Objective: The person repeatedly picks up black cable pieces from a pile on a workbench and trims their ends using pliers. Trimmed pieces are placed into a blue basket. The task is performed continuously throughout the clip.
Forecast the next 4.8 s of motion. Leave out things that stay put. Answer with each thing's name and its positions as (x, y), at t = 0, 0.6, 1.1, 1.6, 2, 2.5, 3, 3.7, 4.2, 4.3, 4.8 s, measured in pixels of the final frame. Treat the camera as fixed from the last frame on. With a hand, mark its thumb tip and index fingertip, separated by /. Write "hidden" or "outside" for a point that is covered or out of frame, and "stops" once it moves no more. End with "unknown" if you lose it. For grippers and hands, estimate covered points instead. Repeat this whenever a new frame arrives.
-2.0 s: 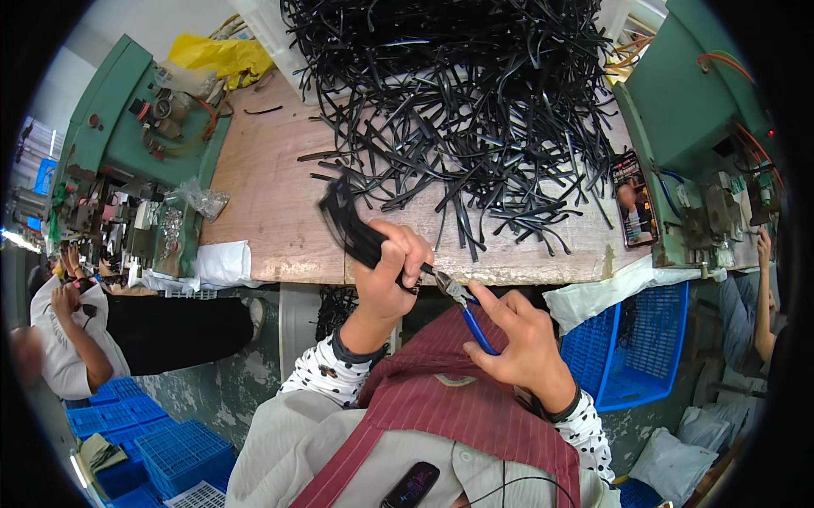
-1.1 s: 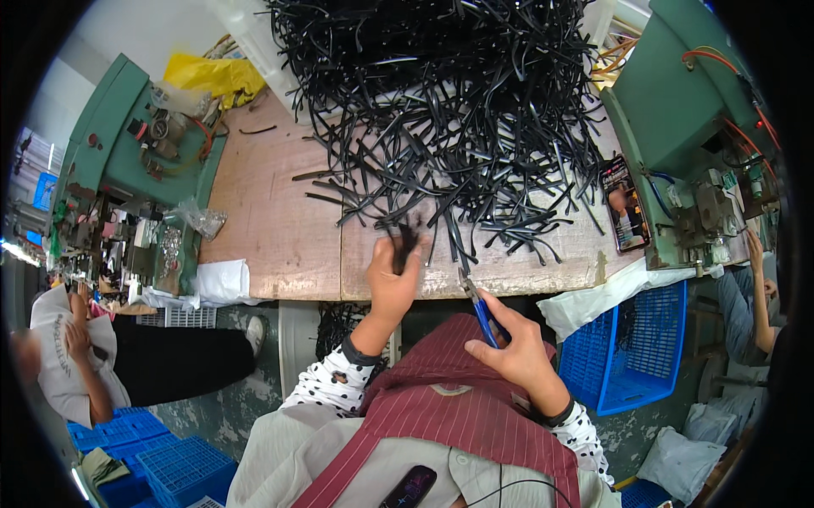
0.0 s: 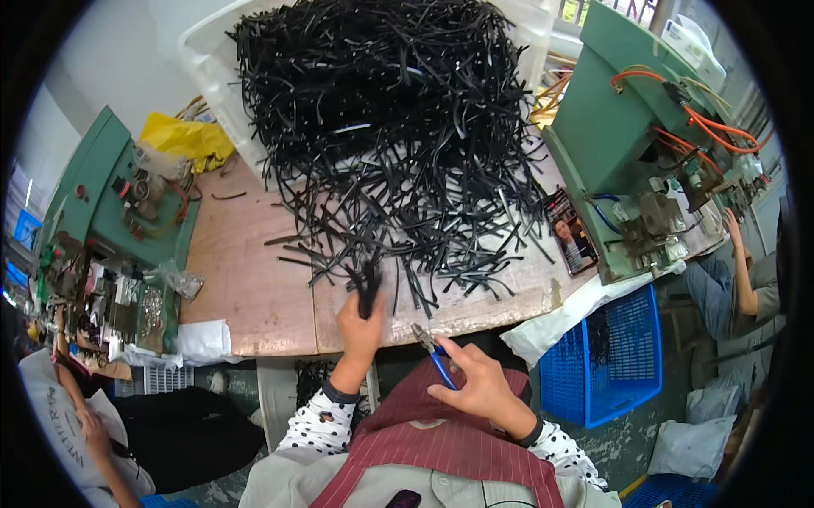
blue-handled cutting pliers: (435, 353) (420, 363) (420, 358) (419, 360) (419, 358) (429, 363) (430, 363) (425, 357) (415, 375) (414, 376) (423, 366)
thick bundle of black plastic pieces: (368, 283) (354, 294) (325, 318) (331, 346) (330, 317) (405, 249) (359, 240) (346, 298) (352, 309) (352, 309) (366, 351)
left hand: (379, 296)/(376, 295) (357, 281)/(374, 306) (338, 316)/(364, 320) (357, 343)/(371, 332) (344, 307)/(364, 313) (390, 262)/(392, 247) (364, 262)/(351, 221) (361, 295)/(368, 302) (347, 320)/(370, 323) (348, 320)/(369, 324) (400, 358)/(381, 342)
right hand: (432, 392)/(441, 337) (434, 388)/(421, 339) (431, 394)/(422, 338) (426, 401)/(420, 342) (422, 398)/(420, 344) (430, 404)/(433, 352) (429, 402)/(433, 349) (431, 394)/(431, 339) (434, 399)/(416, 351) (433, 399)/(414, 353) (429, 408)/(421, 349)

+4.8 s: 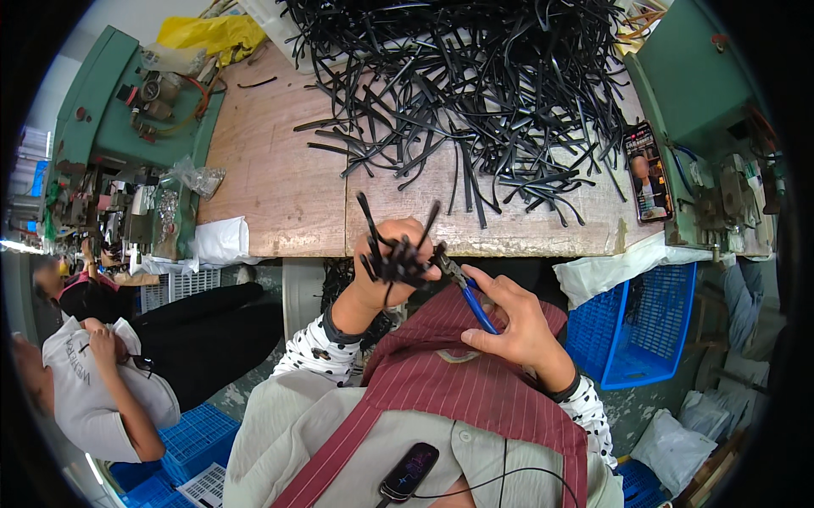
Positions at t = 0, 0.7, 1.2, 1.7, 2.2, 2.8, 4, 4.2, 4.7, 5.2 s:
blue-handled cutting pliers: (466, 287) (464, 282) (467, 284) (463, 283) (450, 287) (471, 284) (493, 280) (503, 272) (464, 280) (454, 285)
thick bundle of black plastic pieces: (401, 262) (373, 214) (392, 250) (369, 222) hidden hidden hidden hidden hidden hidden
left hand: (441, 275)/(421, 253) (382, 206)/(400, 210) (440, 263)/(419, 247) (392, 217)/(399, 222) (310, 301)/(305, 283) (465, 145)/(456, 113) (440, 187)/(434, 180) (444, 195)/(441, 178) (397, 182)/(427, 206) (398, 185)/(419, 219)
right hand: (464, 339)/(467, 266) (462, 337)/(467, 270) (461, 337)/(469, 267) (459, 335)/(466, 270) (448, 337)/(455, 273) (463, 330)/(475, 268) (475, 301)/(481, 258) (488, 303)/(500, 256) (466, 319)/(470, 258) (470, 314)/(459, 260)

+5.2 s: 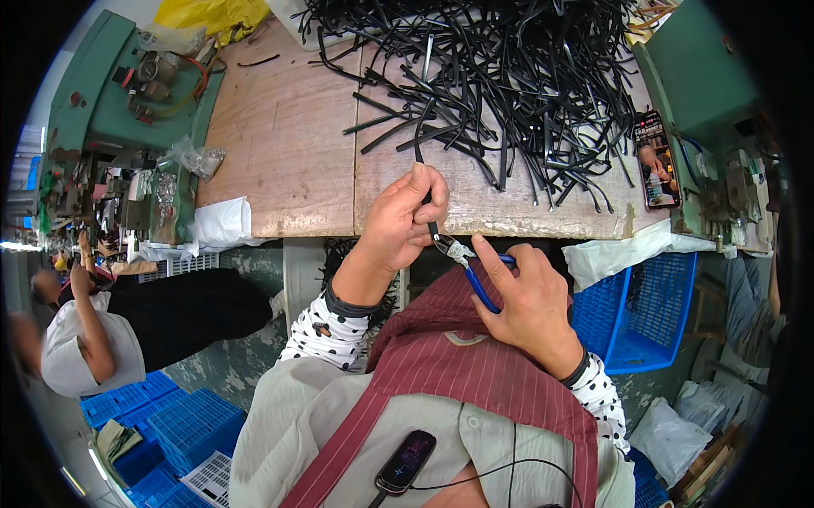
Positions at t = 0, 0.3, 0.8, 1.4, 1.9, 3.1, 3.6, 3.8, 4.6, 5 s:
small bundle of black plastic pieces: (425, 188) (369, 196) (379, 195) (408, 121) (387, 169) (378, 222) (384, 192) (422, 108) (371, 146) (408, 172)
left hand: (412, 160)/(434, 196) (370, 190)/(403, 205) (388, 191)/(416, 204) (413, 121)/(407, 114) (395, 166)/(389, 172) (397, 217)/(418, 221) (400, 170)/(419, 172) (423, 109)/(437, 92) (378, 134)/(399, 147) (405, 149)/(425, 185)
right hand: (484, 294)/(475, 238) (469, 301)/(472, 237) (468, 306)/(474, 237) (469, 306)/(484, 239) (468, 305)/(482, 236) (461, 311)/(470, 237) (463, 307)/(473, 240) (466, 309)/(479, 242) (469, 303)/(487, 237) (480, 295)/(480, 233)

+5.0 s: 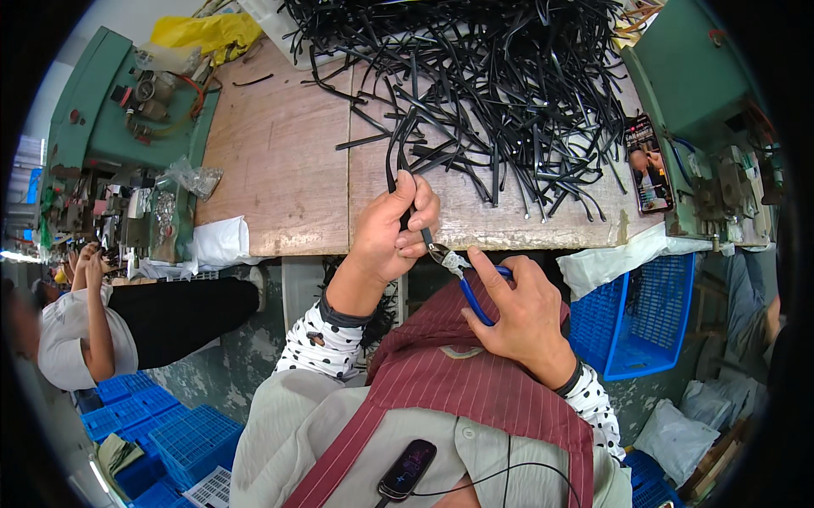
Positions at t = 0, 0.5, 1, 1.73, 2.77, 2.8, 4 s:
blue-handled cutting pliers: (463, 274) (464, 275) (465, 273) (480, 273) (463, 277) (463, 278) (460, 270)
small bundle of black plastic pieces: (399, 190) (371, 218) (377, 204) (433, 157) (407, 190) (407, 191) (374, 229)
left hand: (396, 168)/(416, 203) (369, 204)/(404, 222) (381, 189)/(411, 213) (421, 148)/(423, 149) (422, 176)/(436, 209) (424, 176)/(438, 210) (384, 208)/(404, 217)
right hand: (474, 309)/(472, 249) (467, 322)/(473, 252) (467, 319)/(472, 253) (474, 320)/(489, 257) (477, 317)/(476, 253) (477, 316)/(476, 253) (462, 314)/(467, 248)

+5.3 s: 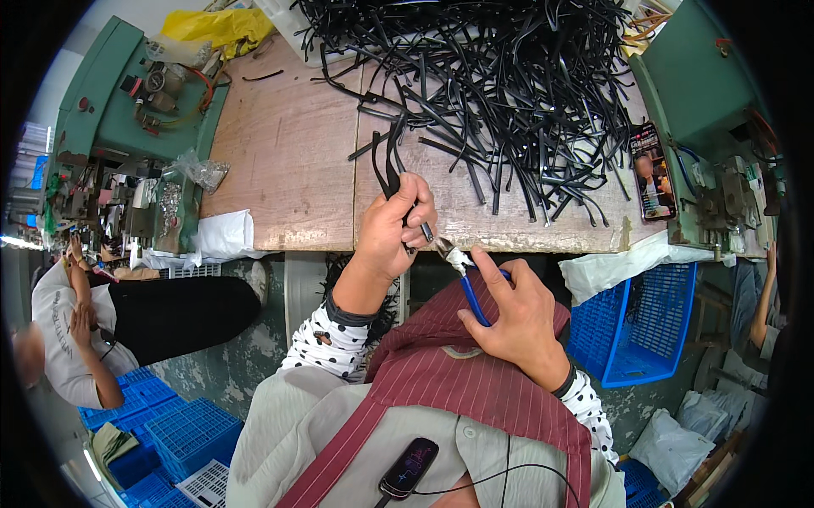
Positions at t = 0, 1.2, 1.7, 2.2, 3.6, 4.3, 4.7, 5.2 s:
small bundle of black plastic pieces: (394, 188) (370, 236) (393, 118) (425, 150) (395, 196) (362, 229) (397, 188) (368, 180)
left hand: (401, 172)/(420, 197) (386, 226)/(408, 230) (382, 113)/(404, 97) (414, 160)/(411, 152) (398, 181)/(421, 206) (376, 219)/(400, 223) (378, 197)/(395, 172) (387, 185)/(379, 163)
right hand: (469, 313)/(477, 247) (455, 323)/(465, 255) (469, 316)/(487, 253) (464, 322)/(481, 256) (473, 319)/(466, 259) (460, 327)/(465, 259) (462, 322)/(476, 257) (461, 320)/(477, 254)

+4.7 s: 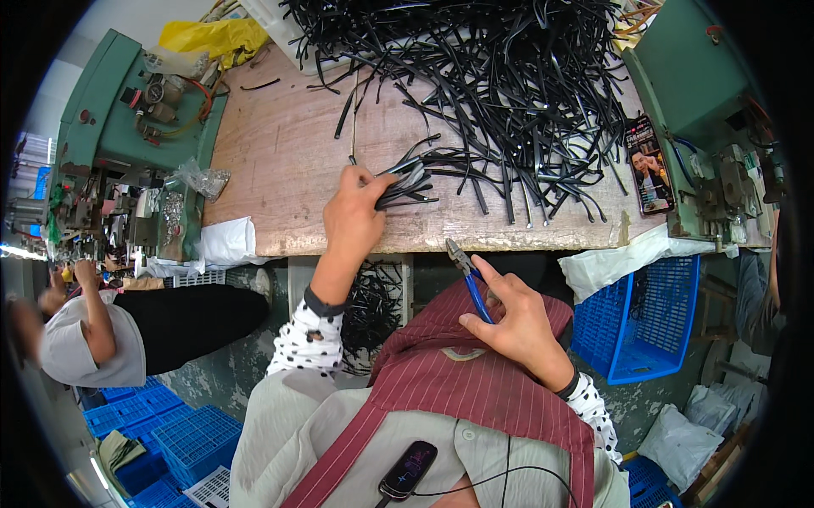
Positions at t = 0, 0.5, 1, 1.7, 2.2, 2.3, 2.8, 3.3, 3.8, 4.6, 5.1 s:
blue-handled cutting pliers: (469, 273) (469, 271) (461, 278) (460, 282) (462, 277) (471, 273) (473, 289) (494, 282) (503, 214) (618, 223) (727, 223)
small bundle of black plastic pieces: (396, 192) (366, 185) (390, 188) (364, 227) (371, 217) (372, 213) (422, 150) (437, 193) (541, 251) (479, 263) (426, 254)
left hand: (377, 202)/(392, 176) (384, 189)/(376, 168) (378, 178)/(406, 206) (366, 229)/(402, 232) (369, 206)/(399, 218) (370, 195)/(399, 202) (402, 156)/(407, 149) (430, 208)/(423, 188) (558, 267)/(565, 251) (505, 288)/(506, 278) (441, 258)/(453, 270)
right hand: (463, 322)/(475, 258) (462, 320)/(475, 254) (471, 316)/(472, 252) (466, 327)/(467, 259) (463, 324)/(469, 259) (469, 320)/(478, 255) (467, 329)/(476, 265) (476, 310)/(483, 260) (524, 237)/(506, 202) (588, 256)/(617, 189) (741, 246)/(733, 220)

